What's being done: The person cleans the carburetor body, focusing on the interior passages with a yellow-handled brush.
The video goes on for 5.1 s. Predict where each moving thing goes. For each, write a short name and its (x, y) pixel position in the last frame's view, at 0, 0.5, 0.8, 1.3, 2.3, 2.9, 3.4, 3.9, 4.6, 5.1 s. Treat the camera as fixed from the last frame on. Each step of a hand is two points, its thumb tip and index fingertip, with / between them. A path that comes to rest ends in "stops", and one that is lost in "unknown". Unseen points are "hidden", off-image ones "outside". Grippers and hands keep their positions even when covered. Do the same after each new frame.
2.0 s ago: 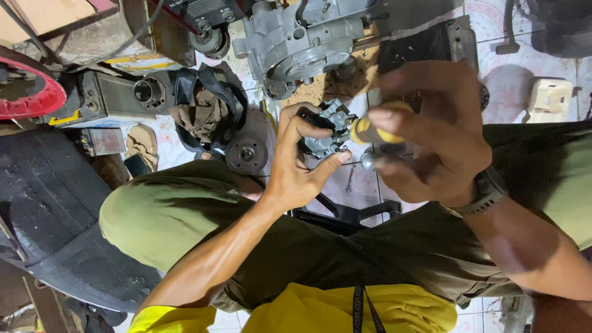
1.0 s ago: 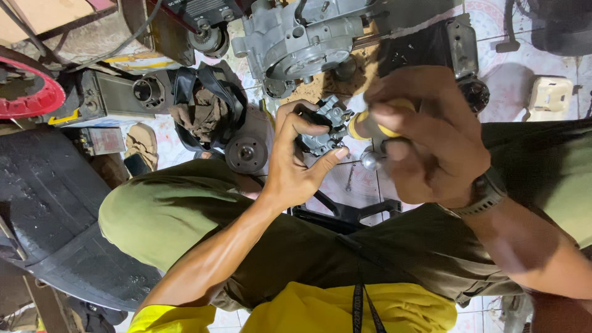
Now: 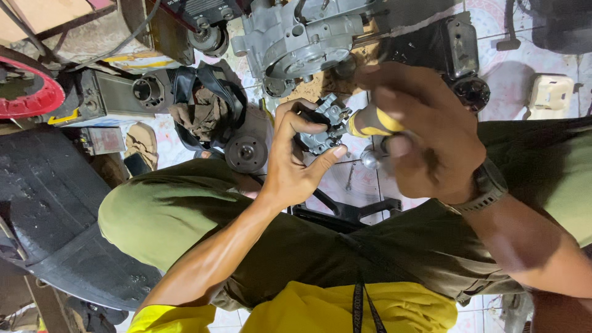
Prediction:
yellow and black handled screwdriver-like tool: (375, 120) (412, 101) (376, 108) (368, 114) (369, 115) (369, 115) (371, 113) (369, 114) (370, 115) (374, 112)
right hand: (397, 145)/(379, 98) (415, 121)/(378, 131) (358, 143)/(339, 120) (340, 129)/(363, 120) (352, 152)/(336, 131) (357, 150)/(336, 129) (352, 140)/(343, 133) (353, 143)/(338, 131) (355, 143)/(337, 130) (354, 152)/(343, 127)

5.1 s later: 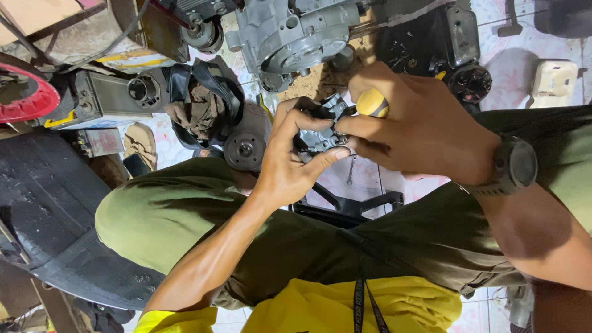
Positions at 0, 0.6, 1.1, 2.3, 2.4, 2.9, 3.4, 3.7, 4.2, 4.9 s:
left hand: (345, 150)/(325, 130) (345, 151)/(325, 129) (345, 150)/(327, 129) (343, 154)/(332, 121) stops
right hand: (352, 146)/(340, 121) (358, 143)/(338, 120) (357, 144)/(337, 123) (361, 145)/(341, 116) (355, 139)/(340, 121) (353, 145)/(341, 118) (359, 139)/(346, 123) (358, 134)/(353, 124) (359, 138)/(346, 121) (361, 135)/(347, 121)

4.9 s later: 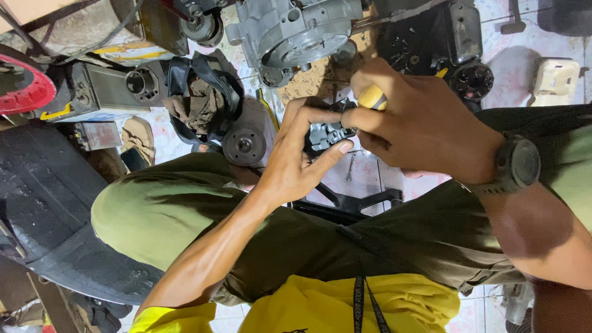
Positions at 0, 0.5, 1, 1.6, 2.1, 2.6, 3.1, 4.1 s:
yellow and black handled screwdriver-like tool: (372, 97) (374, 92) (375, 95) (374, 96) (369, 102) (373, 96) (370, 98) (402, 70)
right hand: (362, 130)/(349, 116) (360, 135)/(343, 111) (360, 133)/(347, 112) (357, 136)/(346, 113) (363, 130)/(353, 119) (358, 134)/(341, 111) (360, 134)/(352, 117) (386, 102)/(387, 83)

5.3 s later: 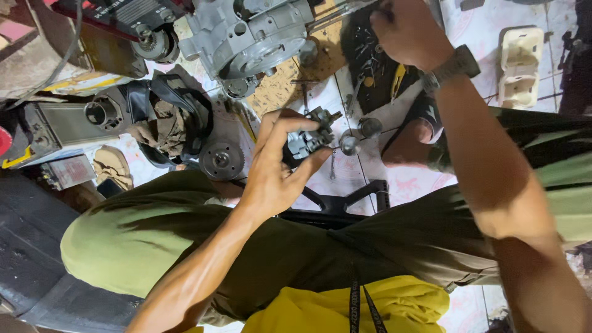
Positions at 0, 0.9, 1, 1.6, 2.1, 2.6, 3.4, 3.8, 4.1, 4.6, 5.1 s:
grey metal carburetor body: (309, 136) (286, 146) (286, 147) (285, 154) (287, 151) (286, 150) (294, 152) (296, 153) (297, 152) (291, 153) (294, 161)
yellow and black handled screwdriver-like tool: (387, 13) (336, 141) (341, 146) (352, 152) (356, 150) (344, 149) (343, 143) (347, 141) (353, 132) (360, 120) (358, 125)
left hand: (325, 154)/(313, 128) (304, 163)/(293, 131) (307, 162)/(294, 129) (302, 170)/(294, 143) (303, 174)/(288, 140) (302, 170)/(281, 136) (314, 171)/(292, 134) (317, 170)/(299, 135) (310, 173)/(300, 143) (306, 165)/(291, 150) (309, 171)/(305, 144)
right hand: (378, 11)/(390, 23) (312, 158)/(298, 130) (319, 158)/(309, 144) (322, 163)/(319, 152) (327, 161)/(325, 151) (315, 167)/(295, 129) (317, 150)/(315, 136) (321, 146)/(321, 135) (324, 136)/(328, 128) (333, 128)/(330, 115) (331, 138)/(324, 126)

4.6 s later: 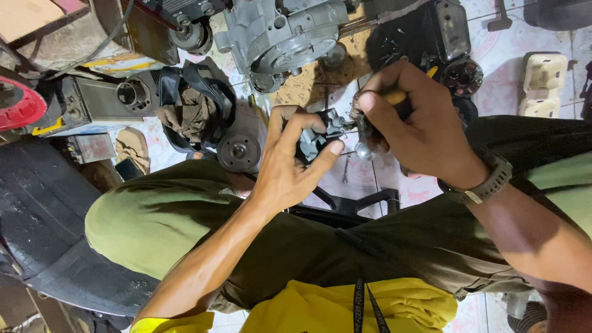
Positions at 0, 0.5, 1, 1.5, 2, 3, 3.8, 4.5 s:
grey metal carburetor body: (321, 133) (324, 141) (323, 142) (329, 145) (326, 145) (323, 124) (317, 132) (322, 125)
yellow and black handled screwdriver-like tool: (396, 102) (393, 107) (401, 103) (402, 107) (420, 84) hidden (387, 60) (368, 102)
left hand: (335, 146)/(321, 131) (338, 150)/(335, 126) (334, 146)/(331, 129) (345, 151)/(342, 128) (340, 165)/(323, 138) (337, 144)/(313, 121) (335, 155)/(312, 127) (336, 155)/(321, 113)
right hand: (370, 107)/(366, 97) (366, 117)/(359, 107) (375, 111)/(358, 87) (373, 118)/(366, 115) (404, 90)/(410, 93) (419, 92)/(417, 93) (373, 60)/(365, 68) (369, 83)/(362, 95)

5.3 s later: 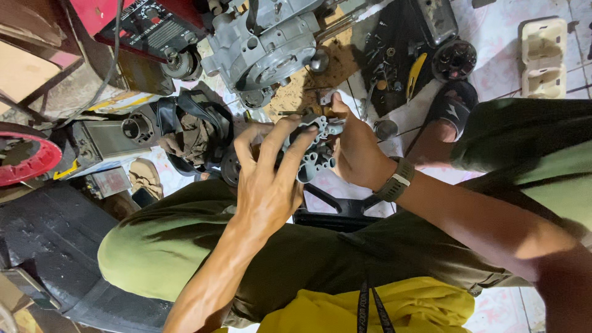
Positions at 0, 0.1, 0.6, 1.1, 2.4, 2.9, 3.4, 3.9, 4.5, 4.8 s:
grey metal carburetor body: (310, 148) (312, 148) (276, 145) (279, 147) (295, 145) (289, 154) (292, 152) (302, 160) (293, 157) (291, 157)
yellow and black handled screwdriver-like tool: (343, 114) (343, 114) (342, 118) (340, 135) (375, 29) (357, 123) (354, 131) (339, 125) (306, 119) (306, 124)
left hand: (294, 160)/(314, 131) (289, 163)/(321, 136) (303, 162)/(262, 130) (302, 159)/(271, 136) (317, 169)/(277, 118) (314, 171)/(280, 124) (315, 166)/(283, 123) (326, 183)/(294, 134) (321, 176)/(289, 129) (314, 177)/(286, 129)
right hand: (333, 100)/(312, 107) (331, 103)/(314, 105) (335, 123)/(331, 102) (315, 147)/(309, 138) (359, 35)/outside (351, 115)/(344, 115) (353, 157)/(348, 100) (309, 144)/(321, 101) (280, 139)/(277, 104) (281, 144)/(279, 114)

